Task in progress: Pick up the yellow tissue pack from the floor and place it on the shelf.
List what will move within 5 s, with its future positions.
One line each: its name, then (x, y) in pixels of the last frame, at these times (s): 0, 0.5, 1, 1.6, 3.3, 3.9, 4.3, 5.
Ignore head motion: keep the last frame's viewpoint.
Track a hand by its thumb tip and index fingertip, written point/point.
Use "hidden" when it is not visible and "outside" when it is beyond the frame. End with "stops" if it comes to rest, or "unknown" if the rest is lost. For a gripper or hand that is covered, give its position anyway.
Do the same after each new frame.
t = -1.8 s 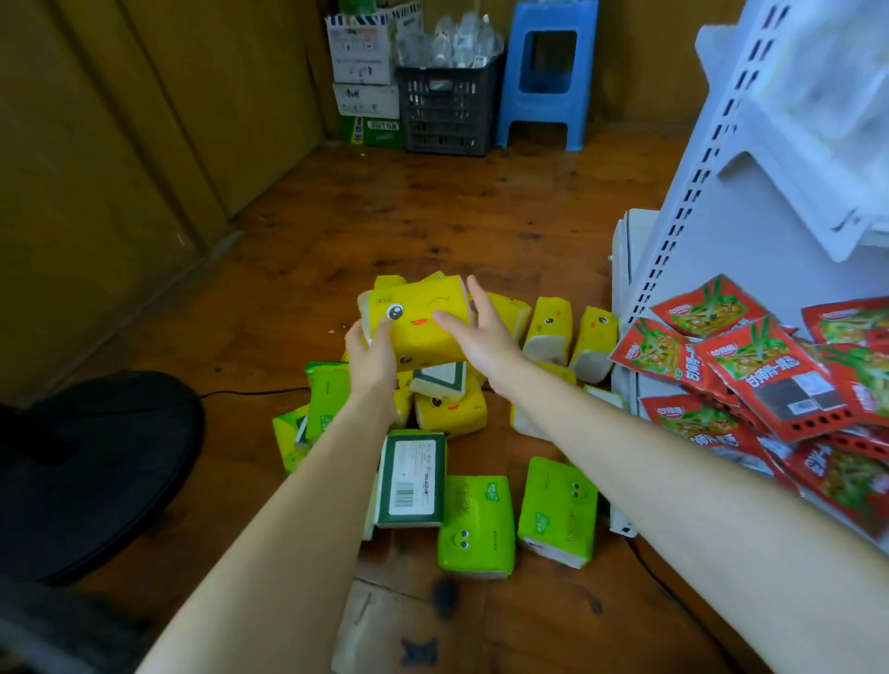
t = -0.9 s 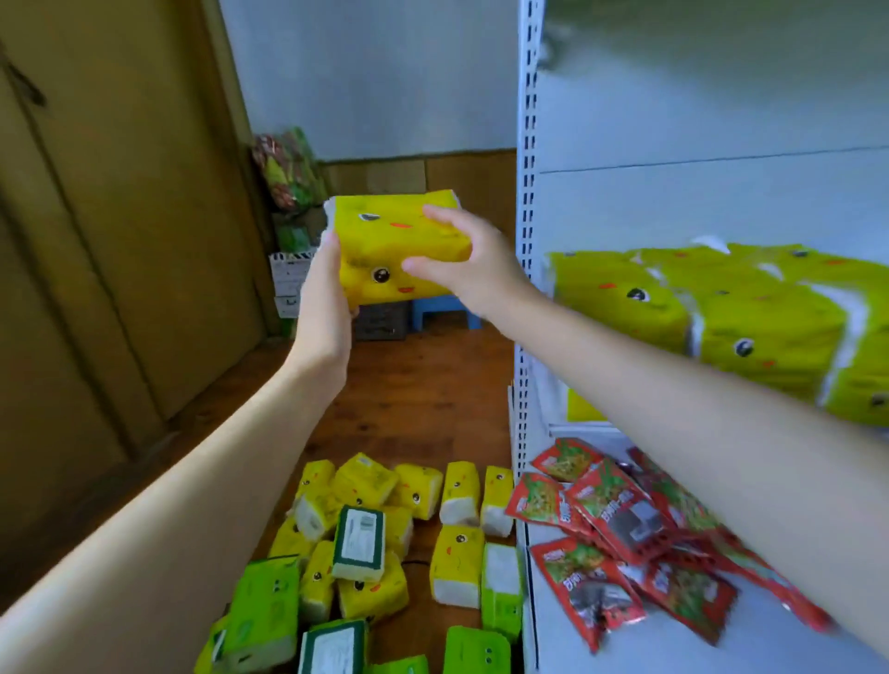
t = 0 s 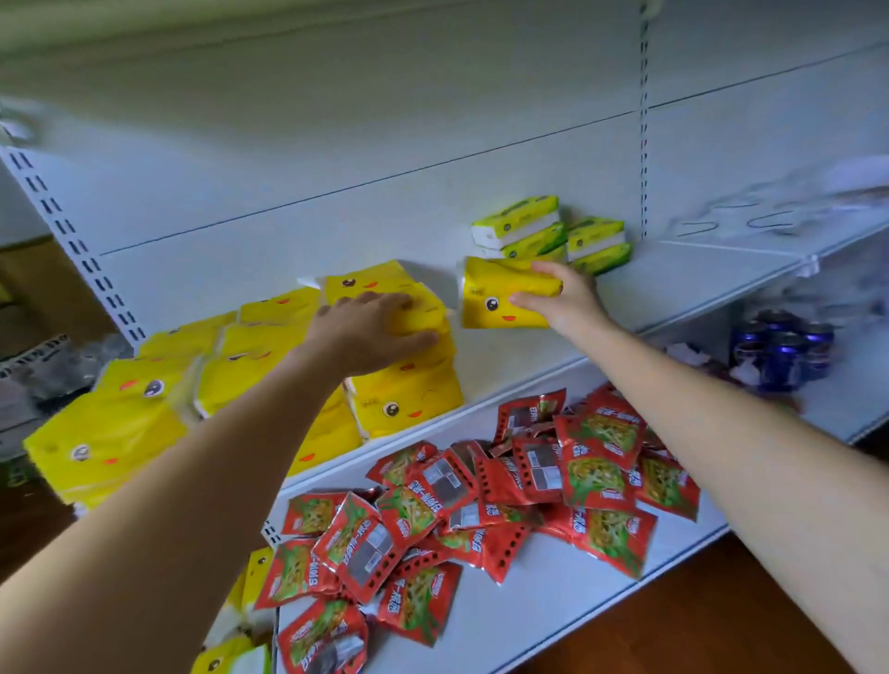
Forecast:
yellow tissue pack: (508, 293) (459, 309) (449, 298) stops
left hand: (437, 332)/(409, 288) (433, 337)/(415, 296) (433, 338)/(415, 295) (284, 323)/(279, 293) outside outside outside outside
right hand: (507, 297)/(525, 266) (470, 320)/(480, 296) (460, 314)/(472, 280) (376, 248)/(372, 207) outside/(237, 673) outside outside/(191, 662) outside

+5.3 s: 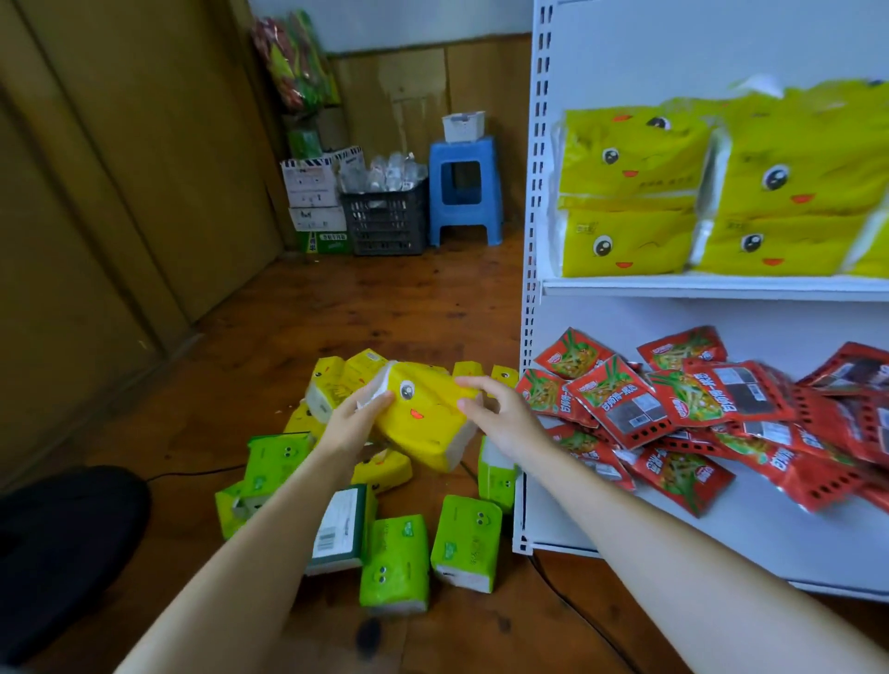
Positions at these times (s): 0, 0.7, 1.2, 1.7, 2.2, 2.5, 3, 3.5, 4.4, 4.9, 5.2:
yellow tissue pack: (421, 413) outside outside outside outside outside outside stops
yellow tissue pack: (382, 470) (382, 470) (382, 470) (382, 470) (382, 470) (382, 470) (382, 470) (382, 470) (382, 470) (403, 460) (444, 456)
left hand: (391, 390)/(386, 374) outside outside outside outside outside outside/(666, 24) (378, 373)/(370, 359) (407, 478)/(396, 471) (421, 479)/(413, 456) (441, 470)/(440, 440)
right hand: (455, 399)/(449, 378) outside outside outside outside outside outside (434, 393)/(426, 359) (465, 495)/(464, 464) (467, 488)/(473, 458) (461, 458)/(471, 434)

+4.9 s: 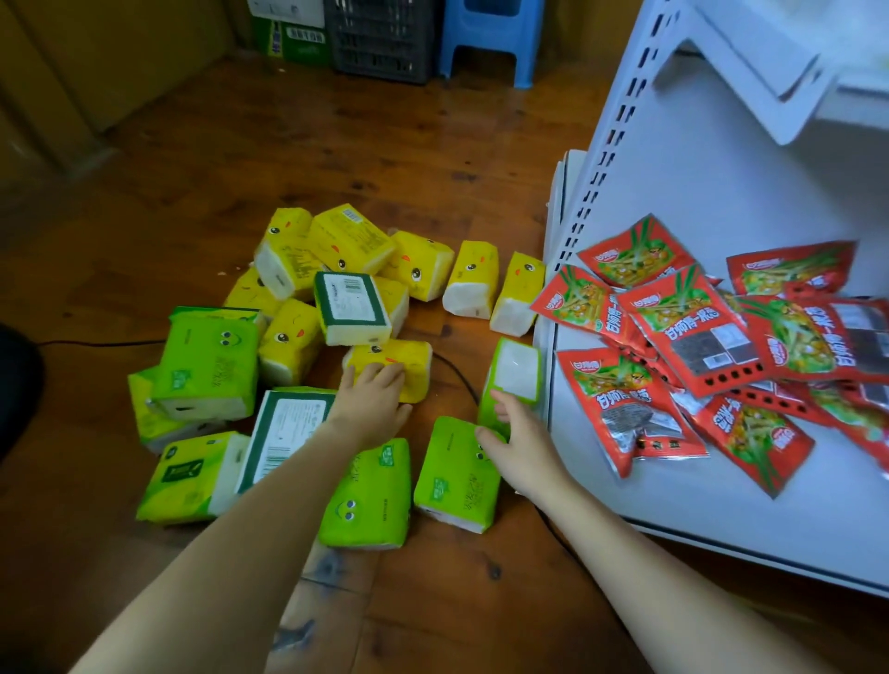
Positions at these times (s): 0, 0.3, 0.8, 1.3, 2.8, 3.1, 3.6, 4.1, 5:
yellow tissue pack: (389, 370) (447, 377) (484, 412) (383, 168) outside outside outside stops
left hand: (412, 399)/(402, 366) (443, 398)/(444, 354) (461, 464)/(473, 419) (326, 92)/(338, 95) unknown
right hand: (476, 426)/(487, 384) (477, 389)/(491, 355) (497, 377)/(496, 361) (493, 87)/(475, 37) outside outside unknown

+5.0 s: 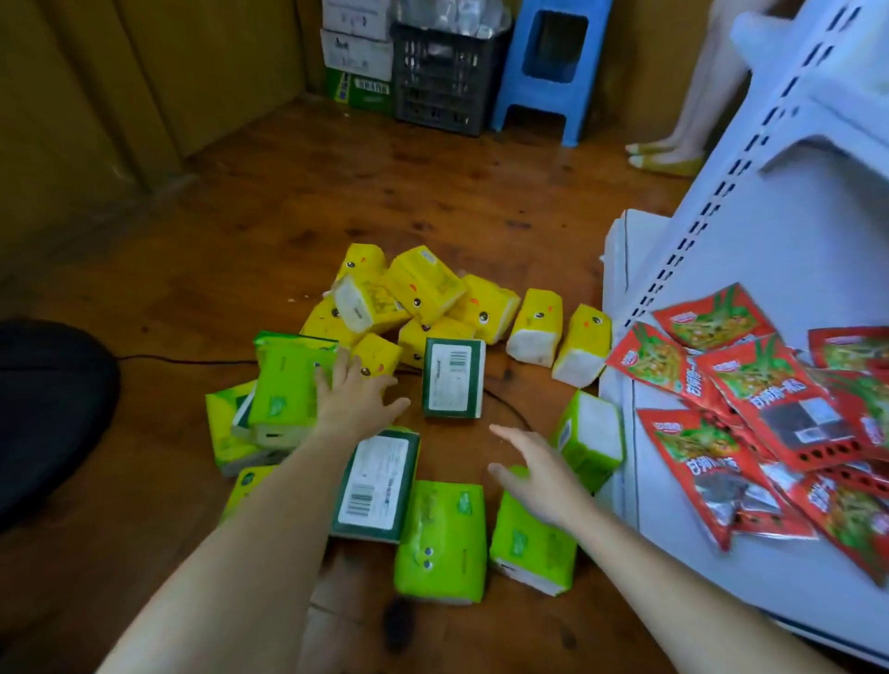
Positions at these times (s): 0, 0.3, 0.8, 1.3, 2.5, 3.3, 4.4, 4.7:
yellow tissue pack: (374, 357) (374, 357) (417, 349) (554, 406) outside hidden outside outside
left hand: (408, 396)/(393, 374) (399, 405)/(378, 400) (419, 385)/(405, 373) (547, 481)/(529, 452) unknown
right hand: (486, 459)/(487, 420) (506, 471)/(504, 434) (521, 468)/(523, 431) (594, 379)/(590, 364) unknown

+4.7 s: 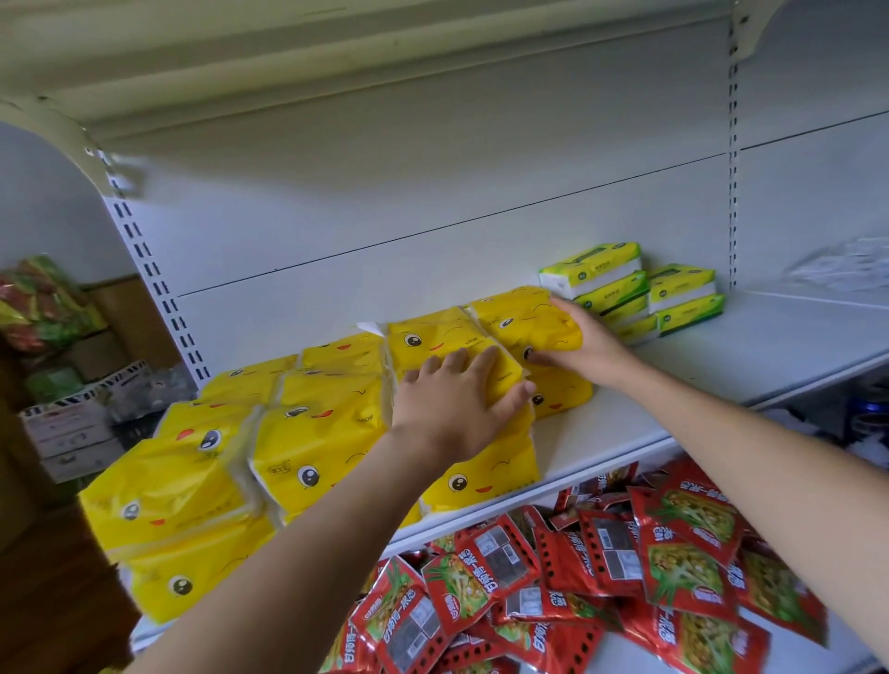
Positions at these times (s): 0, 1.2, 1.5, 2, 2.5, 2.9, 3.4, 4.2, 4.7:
yellow tissue pack: (283, 658) (283, 658) (283, 658) (283, 658) (278, 648) (287, 642) (187, 637) outside outside
left hand: (532, 382)/(498, 337) outside outside outside outside outside outside outside outside
right hand: (523, 355)/(546, 295) outside outside outside outside/(250, 673) outside/(283, 659) outside/(180, 630) outside outside

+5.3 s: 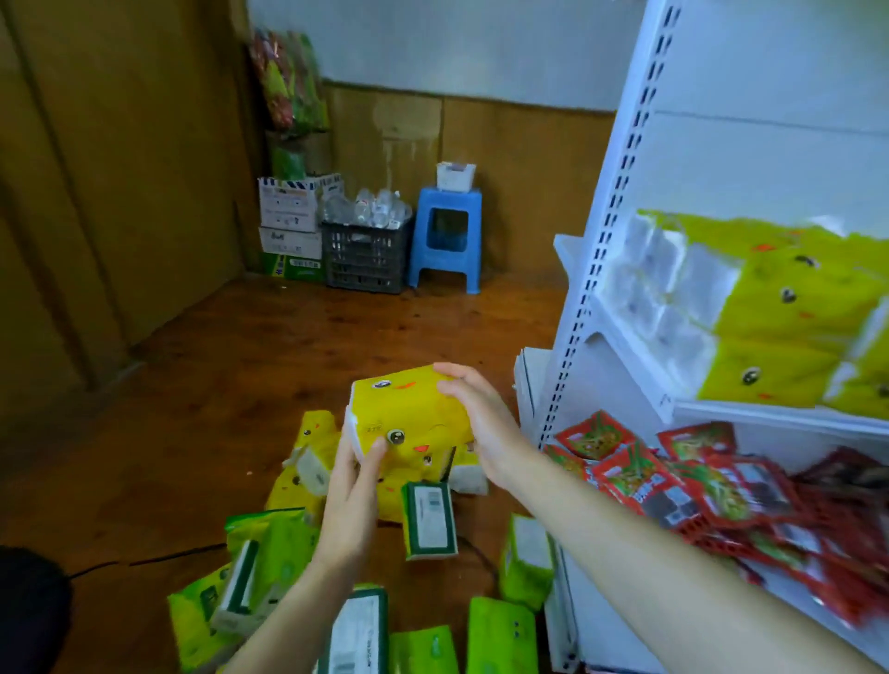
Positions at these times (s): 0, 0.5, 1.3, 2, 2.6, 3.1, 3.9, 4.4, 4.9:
yellow tissue pack: (408, 418) (771, 56) outside outside outside hidden hidden hidden hidden
left hand: (392, 427)/(380, 402) (613, 138)/(552, 65) outside outside outside (346, 501)/(335, 466) (320, 531)/(316, 504) (343, 542)/(339, 513) (325, 532)/(312, 502)
right hand: (435, 380)/(426, 367) (657, 58)/(634, 46) outside outside outside (447, 462)/(431, 432) (388, 451)/(396, 434) (385, 446)/(396, 438) (390, 467)/(388, 432)

